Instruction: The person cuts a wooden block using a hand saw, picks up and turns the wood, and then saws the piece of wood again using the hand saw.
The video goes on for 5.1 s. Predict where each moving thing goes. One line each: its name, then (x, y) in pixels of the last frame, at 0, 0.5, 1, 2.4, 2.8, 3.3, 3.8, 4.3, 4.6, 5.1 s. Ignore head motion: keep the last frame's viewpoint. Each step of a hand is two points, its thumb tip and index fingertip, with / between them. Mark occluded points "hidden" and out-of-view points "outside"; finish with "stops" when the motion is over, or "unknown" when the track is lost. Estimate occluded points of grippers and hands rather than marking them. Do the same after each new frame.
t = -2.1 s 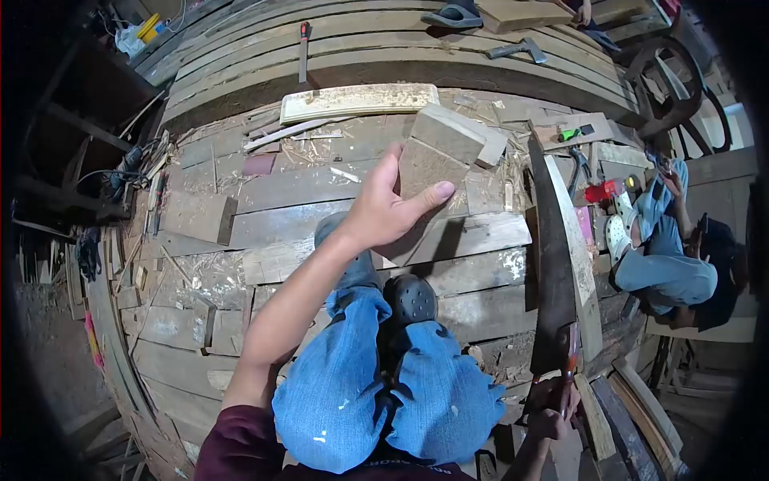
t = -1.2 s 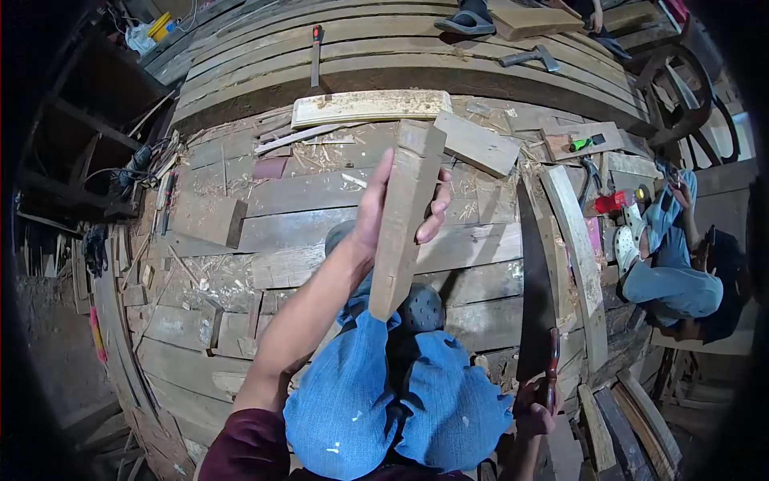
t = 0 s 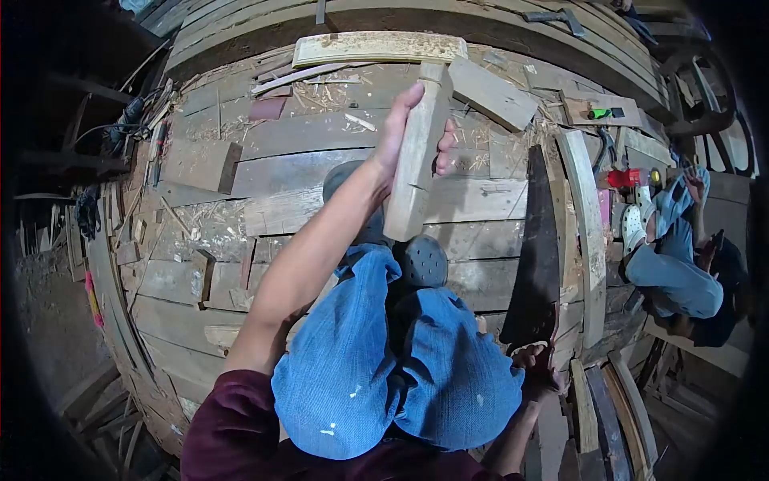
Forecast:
hand saw with reddish handle: (536, 265) (523, 260) (521, 250) (527, 253) (490, 217) (448, 201) (445, 197) (473, 117) (424, 180) (437, 179)
wooden block with saw cuts: (417, 150) (437, 161) (428, 157) (441, 219) (446, 190) (451, 191) (440, 194) (438, 204) (424, 202) (434, 185)
left hand: (414, 82)/(454, 130) (459, 108)/(457, 123) (448, 112)/(432, 121) (419, 230)/(424, 199) (433, 211)/(424, 175) (426, 213)/(418, 185) (403, 210)/(406, 192) (406, 208)/(393, 202) (406, 222)/(399, 193) (404, 196)/(409, 182)
right hand: (558, 371)/(539, 350) (527, 352)/(503, 345) (506, 334)/(496, 345) (504, 336)/(498, 353) (486, 320)/(481, 337) (462, 297)/(456, 315) (476, 288)/(471, 310) (551, 273)/(562, 291) (450, 285)/(449, 311) (450, 274)/(448, 301)

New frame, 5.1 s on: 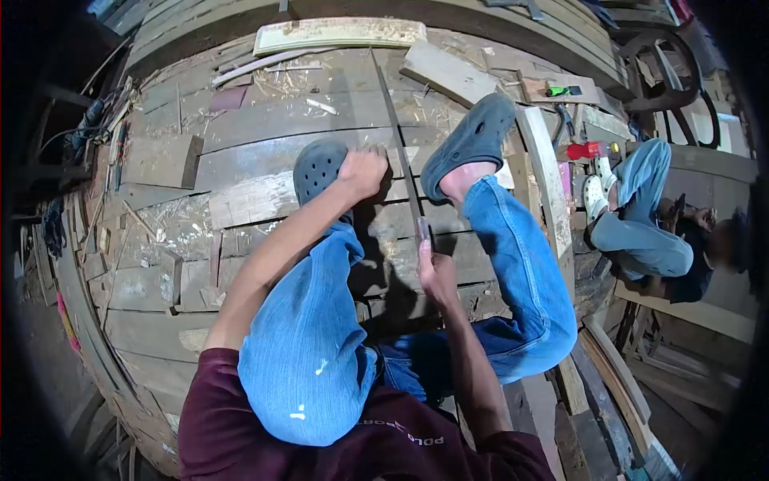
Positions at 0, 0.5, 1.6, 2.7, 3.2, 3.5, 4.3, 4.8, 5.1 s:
hand saw with reddish handle: (402, 154) (401, 161) (403, 177) (402, 190) (403, 197) (405, 196) (404, 188) (414, 191) (408, 195)
left hand: (370, 173)/(374, 160) (372, 180)/(374, 157) (371, 179)/(378, 153) (369, 180)/(378, 150) (370, 177)/(379, 149) (379, 164)/(384, 146) (372, 170)/(377, 147) (389, 176)/(378, 150) (389, 176)/(377, 149)
right hand: (423, 245)/(423, 273) (416, 251)/(408, 279) (411, 260)/(408, 279) (415, 303)/(412, 292) (393, 284)/(406, 279) (384, 280)/(399, 277) (389, 287)/(402, 280) (418, 281)/(420, 280) (409, 291)/(410, 284)

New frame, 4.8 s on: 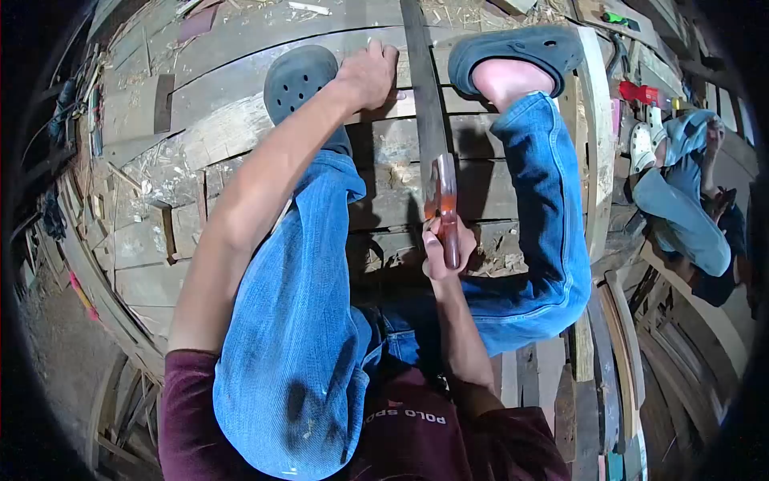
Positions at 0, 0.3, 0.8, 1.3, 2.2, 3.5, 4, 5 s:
hand saw with reddish handle: (430, 108) (422, 112) (416, 98) (414, 67) (414, 61) (392, 61) (413, 64) (418, 76)
wooden block with saw cuts: (406, 70) (404, 68) (407, 68) (409, 67) (405, 69) (407, 69) (399, 56) (404, 58)
left hand: (398, 87)/(382, 54) (398, 87)/(381, 53) (378, 86)/(381, 56) (385, 114)/(380, 58) (384, 108)/(380, 57) (381, 91)/(391, 51) (402, 83)/(388, 41) (400, 81)/(387, 46)
right hand: (430, 230)/(433, 227) (419, 239)/(420, 230) (414, 210)/(418, 205) (414, 207)/(421, 207) (425, 206)/(431, 203) (418, 194)/(424, 182) (428, 195)/(431, 181) (422, 211)/(428, 208)

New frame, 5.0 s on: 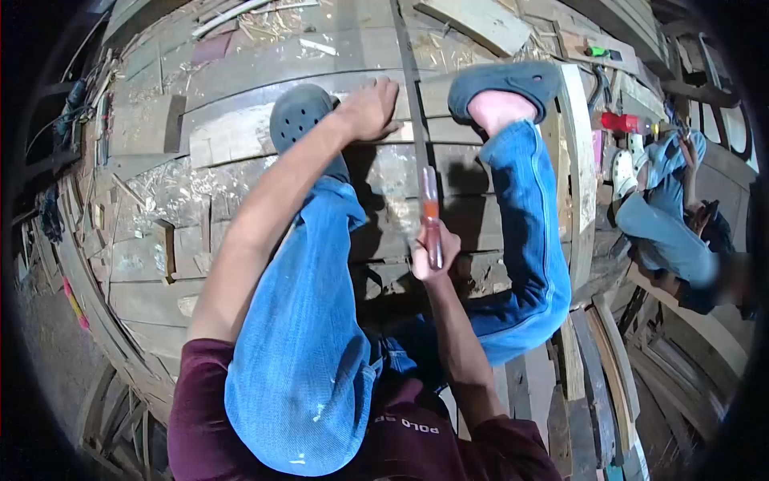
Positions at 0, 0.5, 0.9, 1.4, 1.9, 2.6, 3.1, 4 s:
hand saw with reddish handle: (417, 120) (419, 138) (424, 131) (438, 132) (443, 132) (434, 125) (448, 124) (469, 110)
wooden block with saw cuts: (404, 102) (406, 101) (403, 102) (400, 105) (402, 105) (399, 110) (404, 119) (418, 66)
left hand: (399, 123)/(389, 90) (400, 121)/(389, 89) (401, 123)/(391, 86) (400, 120)/(393, 83) (401, 122)/(393, 89) (397, 142)/(386, 111) (394, 139)/(389, 108) (417, 114)/(387, 87)
right hand: (418, 243)/(423, 240) (418, 257)/(422, 253) (424, 244)/(429, 235) (465, 187)/(464, 218) (468, 194)/(474, 218) (458, 200)/(462, 221) (472, 189)/(472, 209) (480, 199)/(477, 217)

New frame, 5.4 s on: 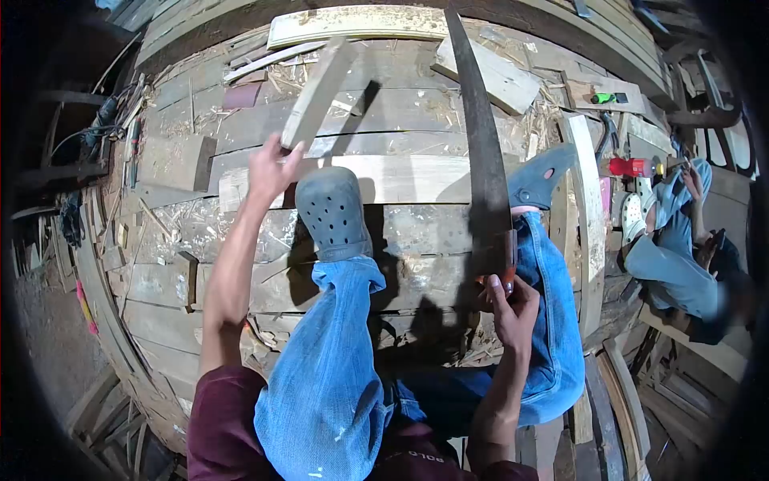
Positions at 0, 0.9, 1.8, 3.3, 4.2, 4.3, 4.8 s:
hand saw with reddish handle: (484, 150) (465, 151) (454, 174) (441, 183) (444, 210) (444, 205) (439, 195)
wooden block with saw cuts: (315, 96) (290, 143) (419, 165) (429, 164) stops
left hand: (304, 149)/(290, 147) (276, 187)/(262, 183) (391, 182)/(387, 168) (413, 177)/(415, 163) stops
right hand: (494, 278)/(490, 285) (482, 283)/(478, 289) (462, 308)/(455, 318) (439, 289)/(429, 309) (446, 303)/(437, 336) (449, 304)/(442, 335) (439, 298)/(440, 325)

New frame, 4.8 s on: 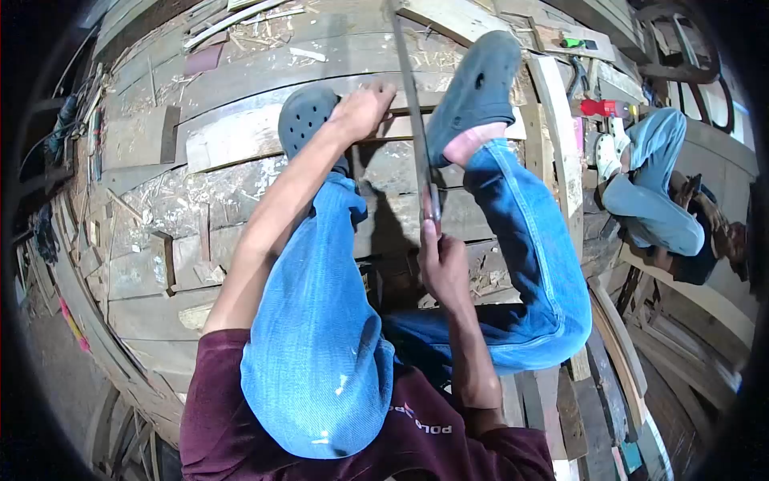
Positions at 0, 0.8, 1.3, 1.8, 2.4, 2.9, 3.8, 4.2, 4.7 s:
hand saw with reddish handle: (416, 120) (533, 102) (527, 105) (540, 114) (524, 105) (483, 123) (426, 104) (386, 93) (388, 96)
wooden block with saw cuts: (401, 101) (424, 114) (427, 121) (420, 112) (403, 118) (397, 97) (384, 88) (370, 88) (376, 89)
left hand: (386, 107)/(385, 93) (393, 129)/(390, 109) (419, 160)/(422, 108) (382, 126)/(442, 94) (395, 122)/(422, 102) (393, 115)/(367, 102) (358, 105)/(355, 100) (349, 100)/(350, 94) (353, 99)/(355, 87)
right hand: (426, 223)/(430, 255) (492, 301)/(496, 308) (494, 305)/(490, 300) (483, 291)/(485, 299) (475, 290)/(482, 303) (452, 271)/(462, 285) (435, 217)/(421, 244) (410, 211)/(402, 235) (405, 206)/(396, 235)

